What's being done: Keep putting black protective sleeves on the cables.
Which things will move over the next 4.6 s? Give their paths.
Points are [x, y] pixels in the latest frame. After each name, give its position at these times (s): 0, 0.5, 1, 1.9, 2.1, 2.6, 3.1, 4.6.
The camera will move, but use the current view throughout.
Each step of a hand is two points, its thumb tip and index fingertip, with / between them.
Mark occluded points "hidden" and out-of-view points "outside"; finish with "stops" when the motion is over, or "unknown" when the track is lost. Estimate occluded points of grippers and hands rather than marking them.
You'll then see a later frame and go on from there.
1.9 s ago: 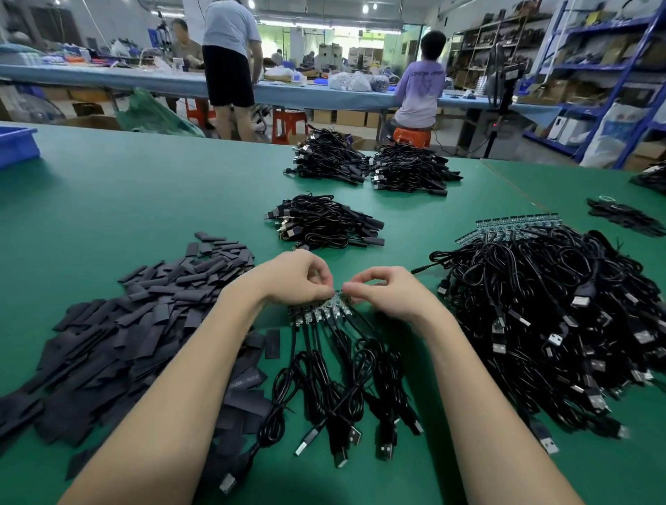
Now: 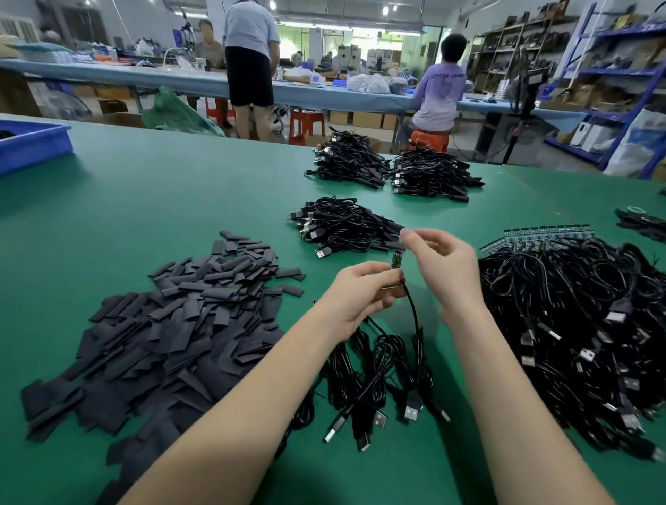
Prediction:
coiled black USB cable: [420, 370] [416, 364] [412, 359] [410, 367] [408, 364] [407, 354] [404, 348] [372, 218]
flat black protective sleeve: hidden hidden hidden [424, 245] [420, 247] [425, 247] [414, 247] [429, 175]
right hand: [403, 229]/[406, 236] [286, 292]/[296, 270] [349, 234]/[360, 233] [409, 249]/[405, 242] [404, 249]/[403, 243] [415, 250]/[408, 247] [403, 250]/[396, 247] [444, 236]/[437, 240]

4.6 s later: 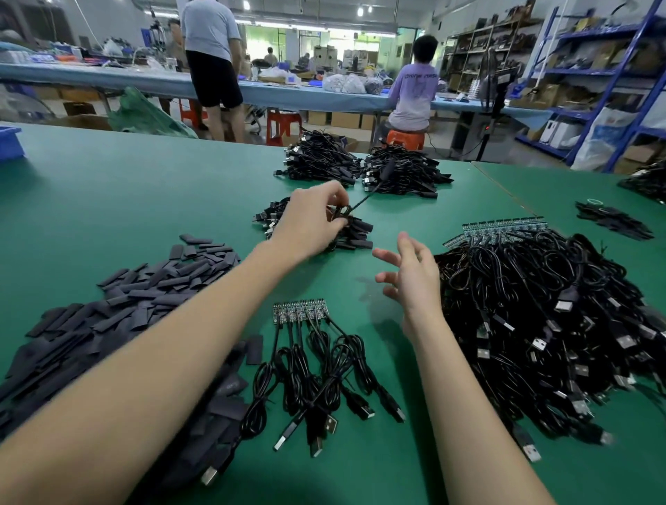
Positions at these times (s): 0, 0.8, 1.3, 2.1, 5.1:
strip of black USB cables joined by circuit boards: [304, 370] [304, 370] [311, 377] [317, 361] [311, 371]
coiled black USB cable: [331, 217] [319, 260] stops
coiled black USB cable: [361, 367] [361, 367] [371, 379] [368, 334] [363, 330]
flat black protective sleeve: [386, 172] [377, 246] [377, 246] [377, 246] hidden
left hand: [345, 220]/[345, 205] [312, 256]/[313, 251] [322, 287]/[322, 295] [339, 263]/[350, 269] [346, 263]/[354, 268]
right hand: [402, 232]/[397, 237] [333, 284]/[335, 289] [326, 281]/[330, 289] [345, 262]/[350, 277] [317, 231]/[329, 223]

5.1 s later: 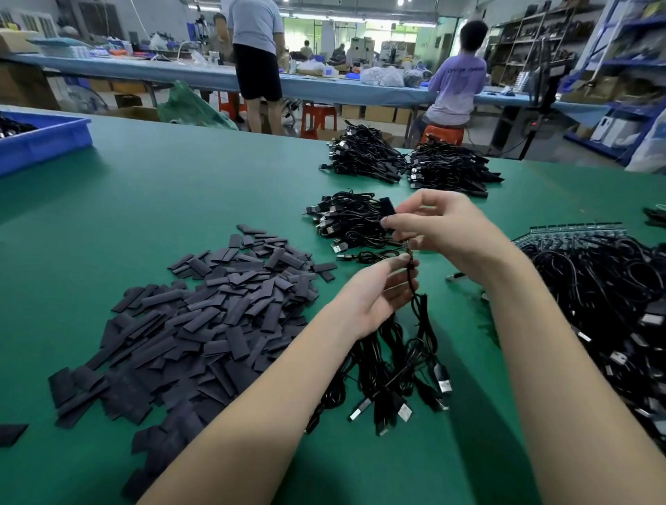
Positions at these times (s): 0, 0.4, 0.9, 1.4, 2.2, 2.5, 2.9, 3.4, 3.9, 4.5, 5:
coiled black USB cable: [424, 328] [418, 336] [417, 333] [413, 333] [411, 332] [413, 333] [411, 333] [423, 262] [393, 252] [387, 238] hidden
flat black protective sleeve: [387, 209] [457, 229] [458, 235] [447, 250] [444, 252] [437, 240] [433, 243] [467, 218] [436, 247] [425, 236] [428, 236]
left hand: [406, 260]/[416, 265] [422, 256]/[432, 268] [423, 259]/[429, 270] [423, 261]/[420, 275] [424, 267]/[421, 261] [427, 256]/[416, 254] [425, 258]/[417, 255] [433, 280]/[423, 257] [400, 255]/[382, 244] [379, 235]/[377, 230] [383, 278]/[381, 282]
right hand: [384, 227]/[398, 219] [444, 233]/[447, 230] [442, 241]/[448, 233] [438, 259]/[443, 247] [435, 255]/[434, 251] [439, 237]/[448, 220] [431, 241]/[440, 225] [470, 225]/[485, 218] [434, 256]/[429, 257] [391, 293]/[401, 298] [394, 272]/[395, 286]

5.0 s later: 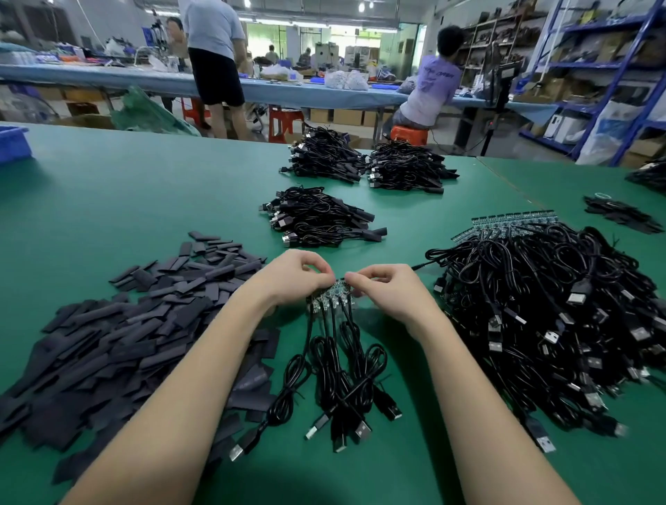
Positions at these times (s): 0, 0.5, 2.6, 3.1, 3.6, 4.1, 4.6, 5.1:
coiled black USB cable: [352, 342] [358, 336] hidden hidden [358, 318] [358, 325] [358, 327] [362, 314]
flat black protective sleeve: hidden hidden hidden hidden [354, 237] [391, 229] [385, 235] [399, 239]
left hand: [336, 277]/[334, 280] [345, 262]/[347, 270] unknown
right hand: [345, 270]/[347, 284] [350, 253]/[353, 271] [263, 246]/[265, 253] [226, 282]/[233, 266] [348, 235]/[358, 235] [380, 227]/[378, 223] [371, 233]/[374, 229] [389, 237]/[388, 237]

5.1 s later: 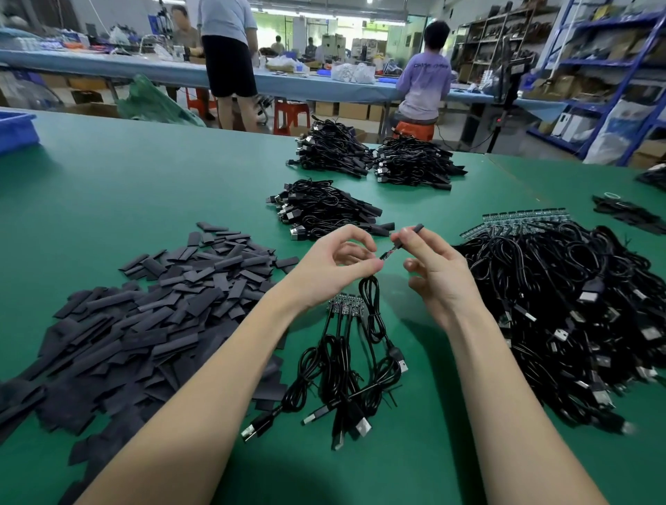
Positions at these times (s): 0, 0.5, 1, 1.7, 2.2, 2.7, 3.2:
coiled black USB cable: [371, 307] [369, 309] [371, 305] [385, 270] [347, 209] hidden hidden
flat black protective sleeve: [410, 233] [401, 236] [390, 239] [417, 229] hidden hidden hidden
left hand: [383, 262]/[376, 253] [386, 262]/[380, 257] [384, 263]/[377, 256] [396, 288]/[380, 264] [337, 205]/[345, 200] [348, 235]/[351, 234] [363, 263]/[362, 267]
right hand: [401, 231]/[398, 231] [391, 233]/[387, 236] [387, 235]/[394, 226] [412, 220]/[421, 215] [411, 232]/[398, 235] [351, 284]/[360, 285] [359, 273]/[365, 272]

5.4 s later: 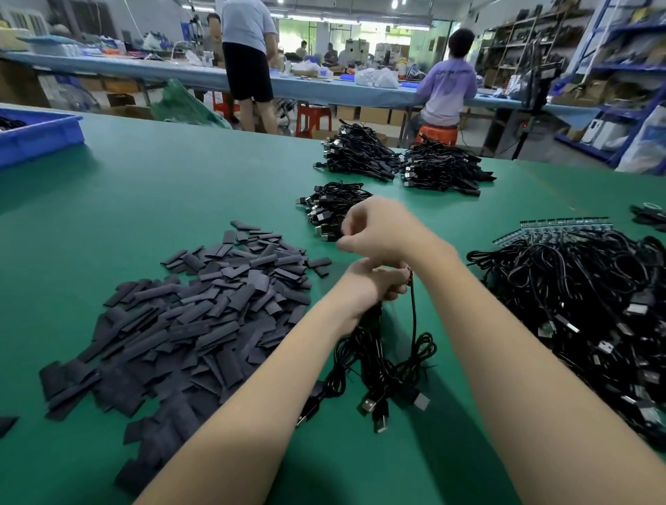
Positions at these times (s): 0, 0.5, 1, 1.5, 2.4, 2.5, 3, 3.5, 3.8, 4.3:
coiled black USB cable: [419, 352] [420, 353] [426, 356] [430, 358] [417, 343] [415, 341] [411, 331] [413, 331] [419, 331] [419, 330]
flat black protective sleeve: hidden [447, 238] [446, 239] [443, 241] [437, 242] [440, 243] [435, 248] [424, 246] stops
left hand: [395, 277]/[401, 272] [409, 264]/[412, 265] [419, 260]/[425, 260] [418, 264]/[421, 263] [422, 251]/[410, 255] [428, 256]/[412, 256] [426, 267]/[420, 262] [417, 269]/[414, 262] [421, 264]/[415, 262] [422, 265]/[412, 260]
right hand: [345, 243]/[349, 243] [438, 231]/[428, 240] [433, 238]/[422, 240] [438, 240]/[423, 236] [424, 242]/[416, 242] [429, 242]/[420, 242] [432, 241]/[417, 245] [419, 240]/[420, 242] [422, 241]/[428, 228] [419, 241]/[425, 234]

